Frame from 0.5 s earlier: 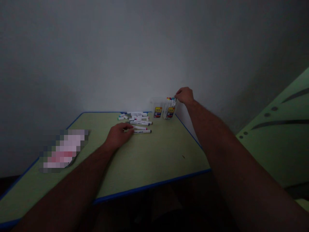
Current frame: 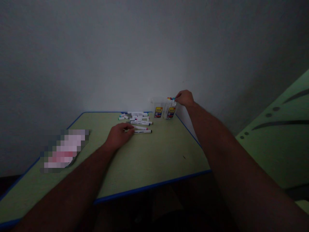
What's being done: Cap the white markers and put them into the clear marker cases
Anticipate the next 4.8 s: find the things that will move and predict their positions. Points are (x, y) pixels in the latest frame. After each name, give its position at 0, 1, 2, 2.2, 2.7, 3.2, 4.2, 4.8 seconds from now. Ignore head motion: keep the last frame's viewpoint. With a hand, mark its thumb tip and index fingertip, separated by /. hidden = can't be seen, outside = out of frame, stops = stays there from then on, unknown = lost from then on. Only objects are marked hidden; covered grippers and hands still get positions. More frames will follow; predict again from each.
left hand: (133, 130)/(133, 129) (133, 130)/(133, 128) (120, 125)/(124, 123) (113, 123)/(116, 120) (115, 127)/(116, 125) (114, 126)/(115, 124) (115, 127)/(118, 125) (116, 127)/(118, 125)
right hand: (176, 101)/(176, 99) (175, 100)/(177, 98) (158, 111)/(157, 113) (159, 116)/(158, 118) (158, 121)/(154, 120) (154, 122)/(151, 122) (147, 133)/(142, 129) (146, 136)/(142, 131)

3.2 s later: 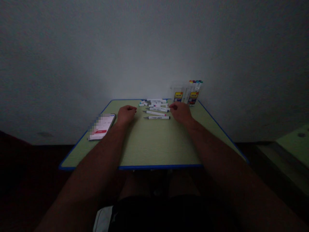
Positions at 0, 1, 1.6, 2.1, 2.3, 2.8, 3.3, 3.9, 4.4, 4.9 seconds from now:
white marker with a dark end: (157, 117) (157, 117) (157, 119) (161, 113) (163, 112) (168, 111) (171, 108) stops
left hand: (135, 111)/(136, 110) (135, 112)/(138, 110) (136, 112)/(138, 110) (136, 112)/(138, 110) (136, 111)/(138, 110) (137, 112)/(139, 111) (146, 107)/(147, 106) (158, 103)/(161, 102) (159, 106)/(161, 103) (157, 103)/(159, 101)
right hand: (172, 108)/(169, 108) (165, 119)/(160, 115) (163, 122)/(160, 117) (164, 115)/(162, 112) (164, 113)/(162, 111) (169, 112)/(167, 109) (171, 110)/(168, 109) stops

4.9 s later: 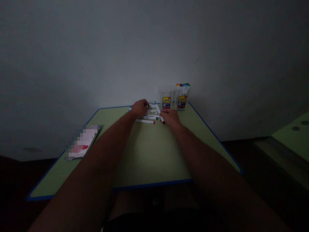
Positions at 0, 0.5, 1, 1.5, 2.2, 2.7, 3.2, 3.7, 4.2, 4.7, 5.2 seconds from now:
white marker with a dark end: (160, 113) (149, 112) (150, 116) (151, 116) (150, 116) (150, 116) (149, 116) (148, 117) (148, 117) (147, 118) (144, 126)
white marker cap with a dark end: (147, 106) (132, 116) (135, 120) (135, 120) (135, 119) (135, 119) (135, 119) (134, 119) (134, 119) (132, 118) (124, 117)
left hand: (147, 109)/(149, 106) (135, 120)/(132, 117) (137, 123)/(134, 120) (138, 123)/(135, 121) (138, 124)/(135, 121) (138, 124)/(135, 121) (139, 124)/(136, 120) (139, 123)/(135, 121) (139, 124)/(135, 122) (137, 121)/(133, 119) (125, 112)/(122, 115)
right hand: (160, 114)/(159, 112) (149, 119)/(147, 114) (151, 118)/(150, 116) (151, 118)/(150, 116) (150, 119)/(150, 116) (150, 120)/(149, 117) (149, 121)/(148, 116) (149, 122)/(147, 116) (149, 122)/(146, 117) (149, 123)/(147, 117) (147, 131)/(144, 125)

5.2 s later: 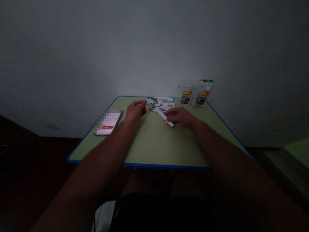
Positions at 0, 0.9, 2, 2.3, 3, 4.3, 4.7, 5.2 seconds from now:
white marker with a dark end: (164, 116) (163, 119) (165, 112) (165, 113) (158, 111) (160, 106) (161, 106) (165, 108)
white marker cap with a dark end: (145, 105) (149, 105) (156, 106) (157, 107) (146, 108) (144, 104) (147, 104) (154, 106)
left hand: (148, 100)/(144, 103) (154, 104)/(148, 105) (163, 112)/(157, 107) (163, 113)/(157, 107) (149, 108)/(148, 104) (147, 105)/(144, 101) (150, 106)/(148, 102) (159, 110)/(156, 105)
right hand: (165, 121)/(163, 115) (166, 123)/(161, 119) (168, 118)/(166, 115) (168, 118)/(166, 114) (167, 111)/(164, 111) (172, 108)/(171, 107) (171, 108)/(172, 107) (172, 110)/(173, 109)

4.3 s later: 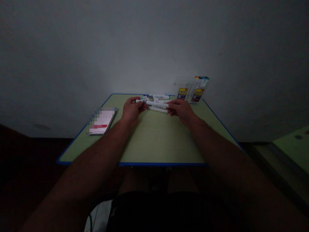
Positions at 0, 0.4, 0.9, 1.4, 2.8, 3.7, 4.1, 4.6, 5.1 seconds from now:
white marker with a dark end: (155, 104) (156, 104) (161, 105) (162, 107) (158, 105) (156, 104) (156, 105) (157, 105) (162, 106)
white marker cap with a dark end: (139, 101) (142, 102) (150, 104) (152, 106) (145, 107) (143, 106) (143, 106) (143, 106) (152, 106)
left hand: (142, 102)/(139, 98) (146, 104)/(143, 100) (155, 107)/(151, 102) (157, 110)/(154, 104) (149, 108)/(148, 106) (152, 108)/(149, 104) (153, 107)/(151, 104) (153, 106)/(150, 105) (158, 110)/(155, 105)

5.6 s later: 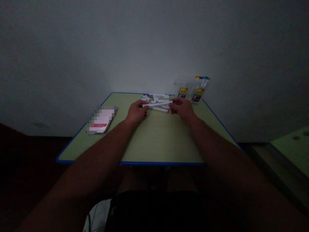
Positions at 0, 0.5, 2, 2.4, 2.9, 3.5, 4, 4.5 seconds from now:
white marker with a dark end: (158, 104) (156, 105) (153, 117) (157, 109) (160, 106) (164, 107) (163, 103) (164, 103)
white marker cap with a dark end: (146, 106) (145, 107) (142, 125) (145, 118) (149, 110) (155, 107) (151, 108) (154, 107)
left hand: (149, 107)/(149, 105) (148, 109)/(149, 106) (161, 113)/(158, 114) (158, 112)/(156, 111) (154, 113)/(155, 109) (158, 112)/(158, 106) (151, 111)/(153, 106) (154, 111)/(154, 107)
right hand: (167, 105)/(169, 102) (163, 105)/(166, 103) (162, 107)/(163, 107) (164, 107)/(164, 103) (170, 101)/(171, 99) (175, 107)/(174, 103) (174, 101)/(177, 96) (175, 94)/(179, 95)

